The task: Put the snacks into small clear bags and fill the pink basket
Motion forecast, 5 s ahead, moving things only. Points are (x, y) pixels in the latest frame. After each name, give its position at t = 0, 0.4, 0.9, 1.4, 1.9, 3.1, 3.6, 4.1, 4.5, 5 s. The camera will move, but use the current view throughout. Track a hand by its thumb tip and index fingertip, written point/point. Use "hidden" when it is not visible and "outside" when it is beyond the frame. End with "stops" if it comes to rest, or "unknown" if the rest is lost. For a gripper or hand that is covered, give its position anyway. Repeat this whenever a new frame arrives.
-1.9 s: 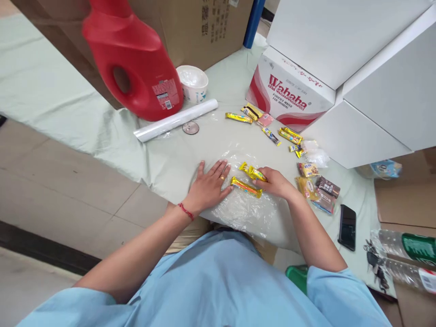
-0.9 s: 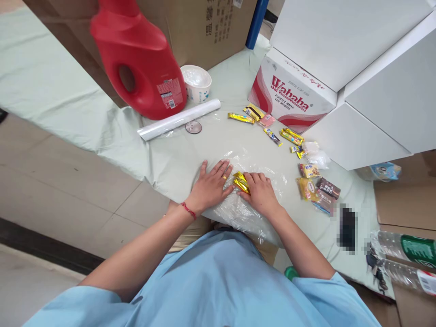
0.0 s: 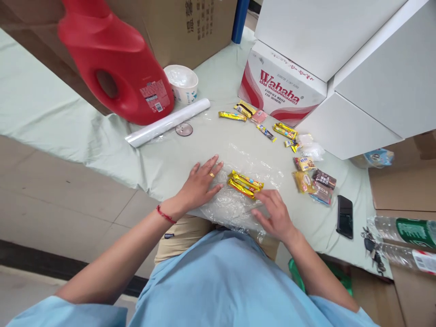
clear plastic wrap sheet: (243, 192) (243, 188) (251, 176) (248, 176) (250, 174) (241, 181) (242, 184) (242, 185) (244, 186) (252, 187)
left hand: (221, 184)/(224, 163) (205, 211)/(217, 200) (228, 162)/(225, 165) (224, 188)/(237, 173) (248, 193)/(253, 181) (229, 185)/(235, 178) (231, 173)/(240, 162) (212, 173)/(207, 167) (225, 177)/(223, 180) (240, 206)/(248, 188)
right hand: (251, 212)/(249, 193) (259, 230)/(250, 223) (274, 188)/(275, 198) (272, 186)/(276, 197) (274, 171)/(274, 175) (252, 193)/(243, 193) (252, 194)/(239, 190) (246, 199)/(241, 185) (246, 198)/(238, 187) (269, 189)/(266, 184)

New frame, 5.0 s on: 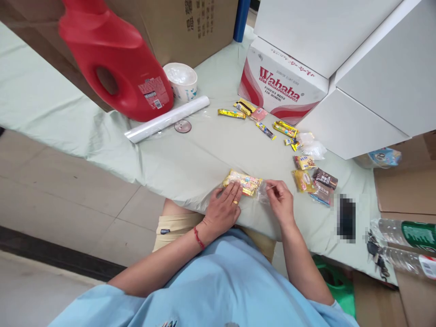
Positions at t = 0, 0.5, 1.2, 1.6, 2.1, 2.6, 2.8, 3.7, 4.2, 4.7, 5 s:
bunch of yellow snack bars: (243, 183) (242, 184) (233, 177) (234, 174) (292, 197) (304, 203) (305, 202) (309, 208) stops
clear plastic wrap sheet: (249, 184) (246, 185) (235, 176) (236, 173) (292, 196) (304, 203) (305, 202) (309, 208) stops
clear plastic wrap sheet: (307, 138) (307, 138) (307, 138) (307, 138) (307, 138) (307, 138) (307, 138) (303, 140) (248, 171) (243, 174) (248, 176)
left hand: (236, 204)/(244, 186) (237, 203)/(244, 186) (226, 212)/(236, 210) (220, 214)/(228, 217) (219, 209)/(228, 211) (222, 198)/(230, 197) (219, 193)/(228, 191) (214, 185)/(222, 178) (244, 181)/(243, 175) (240, 179)/(241, 184) (241, 181)/(242, 186)
right hand: (266, 187)/(263, 182) (263, 184)/(265, 187) (227, 188)/(229, 177) (231, 186)/(228, 176) (298, 190)/(291, 185) (312, 199)/(306, 191) (313, 197)/(308, 193) (304, 132)/(305, 138) (249, 179)/(252, 177) (265, 173)/(261, 178) (253, 179)/(254, 183)

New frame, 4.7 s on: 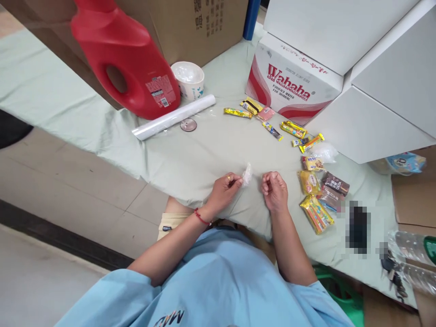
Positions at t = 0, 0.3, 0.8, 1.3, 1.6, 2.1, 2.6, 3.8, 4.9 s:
clear plastic wrap sheet: (247, 175) (251, 177) (260, 184) (249, 183) (253, 185) (249, 190) (254, 197) (253, 186) (238, 186)
left hand: (243, 180)/(244, 185) (244, 182)/(246, 187) (243, 184)/(241, 190) (243, 187)/(241, 191) (240, 184)/(238, 191) (243, 187)/(239, 192) (236, 180)/(231, 181) (227, 177)/(223, 178) (211, 192)/(215, 190)
right hand: (270, 175)/(265, 180) (257, 181)/(258, 185) (279, 174)/(280, 179) (247, 195)/(245, 190) (256, 190)/(257, 190) (257, 192)/(256, 190) (274, 189)/(274, 188) (288, 189)/(288, 193) (269, 198)/(266, 194)

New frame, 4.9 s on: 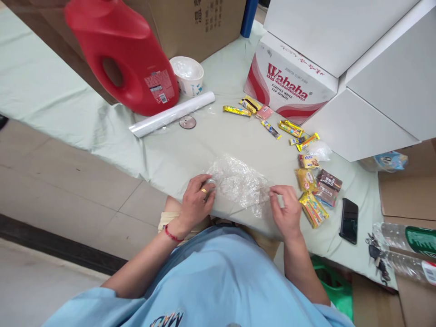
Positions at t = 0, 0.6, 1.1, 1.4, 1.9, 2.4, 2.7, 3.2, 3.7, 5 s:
clear plastic wrap sheet: (239, 183) (239, 180) (240, 179) (239, 188) (247, 191) (246, 185) (247, 180) (254, 182) (245, 176) (243, 181)
pink snack packet: (264, 113) (264, 113) (264, 113) (264, 113) (264, 113) (264, 113) (264, 113) (264, 113) (264, 113) (246, 168)
left hand: (213, 189)/(216, 188) (205, 187)/(205, 180) (227, 193)/(221, 185) (219, 176)/(216, 171) (239, 172)/(242, 167) (211, 185)/(215, 185) (219, 167)/(224, 167) (242, 165)/(243, 152) (237, 157)/(238, 141) (235, 154)/(238, 141)
right hand: (271, 195)/(267, 190) (237, 193)/(236, 197) (237, 191)/(237, 195) (259, 178)/(260, 183) (268, 175)/(269, 180) (281, 180)/(280, 183) (277, 179)/(277, 182) (290, 183)/(289, 182) (272, 166)/(271, 160) (254, 174)/(250, 163)

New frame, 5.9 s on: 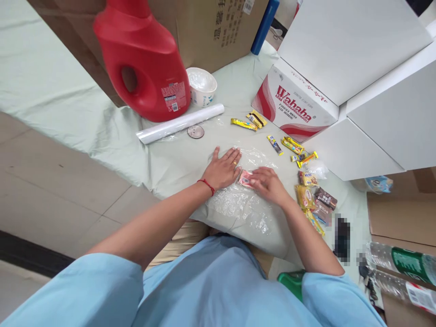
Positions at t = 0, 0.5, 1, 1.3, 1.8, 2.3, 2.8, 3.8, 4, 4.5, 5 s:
clear plastic wrap sheet: (244, 194) (246, 196) (246, 198) (247, 196) (249, 193) (254, 182) (257, 173) (250, 178) (246, 178) (246, 182) (251, 182)
dark blue and yellow snack stick: (275, 145) (275, 146) (250, 178) (251, 180) stops
left hand: (241, 167)/(243, 154) (241, 168)/(244, 156) (242, 169)/(244, 156) (240, 168)/(244, 155) (209, 192)/(228, 186) (224, 181)/(223, 180) (221, 152)/(219, 147) (244, 181)/(249, 176) (231, 174)/(238, 165) (222, 169)/(226, 174) (240, 159)/(231, 155)
right hand: (253, 179)/(250, 175) (277, 148)/(278, 146) (254, 185)/(251, 178) (253, 185)/(254, 175) (262, 229)/(262, 216) (279, 197)/(274, 197) (285, 179)/(282, 177) (258, 192)/(251, 191) (253, 197)/(241, 193) (250, 201)/(243, 195) (243, 199)/(237, 190)

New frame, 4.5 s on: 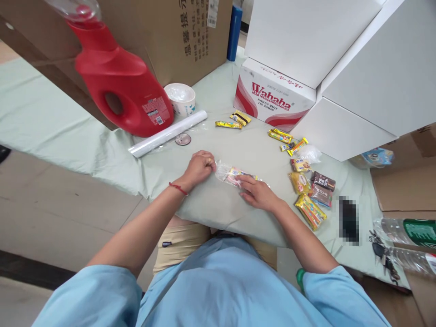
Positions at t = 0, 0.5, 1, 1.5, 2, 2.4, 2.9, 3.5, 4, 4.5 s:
clear plastic wrap sheet: (235, 176) (240, 176) (240, 176) (243, 177) (249, 183) (234, 173) (233, 173) (285, 192) stops
pink snack packet: (233, 181) (232, 179) (233, 179) hidden hidden hidden hidden (285, 192) stops
dark blue and yellow snack stick: (244, 174) (243, 176) (242, 175) (244, 176) (246, 176) (234, 171) (234, 171) hidden hidden hidden
left hand: (212, 168)/(216, 172) (226, 156)/(220, 154) (225, 171)/(220, 159) (240, 191)/(244, 175) (242, 194)/(243, 175) (242, 196)/(245, 184) (223, 194)/(228, 199) stops
right hand: (243, 194)/(236, 189) (236, 194)/(230, 186) (237, 194)/(229, 188) (247, 194)/(239, 191) (263, 190)/(266, 192) (239, 168)/(238, 171) (227, 175)/(235, 168) (291, 185)/(287, 187) (301, 176)/(296, 174) (287, 180)/(281, 179)

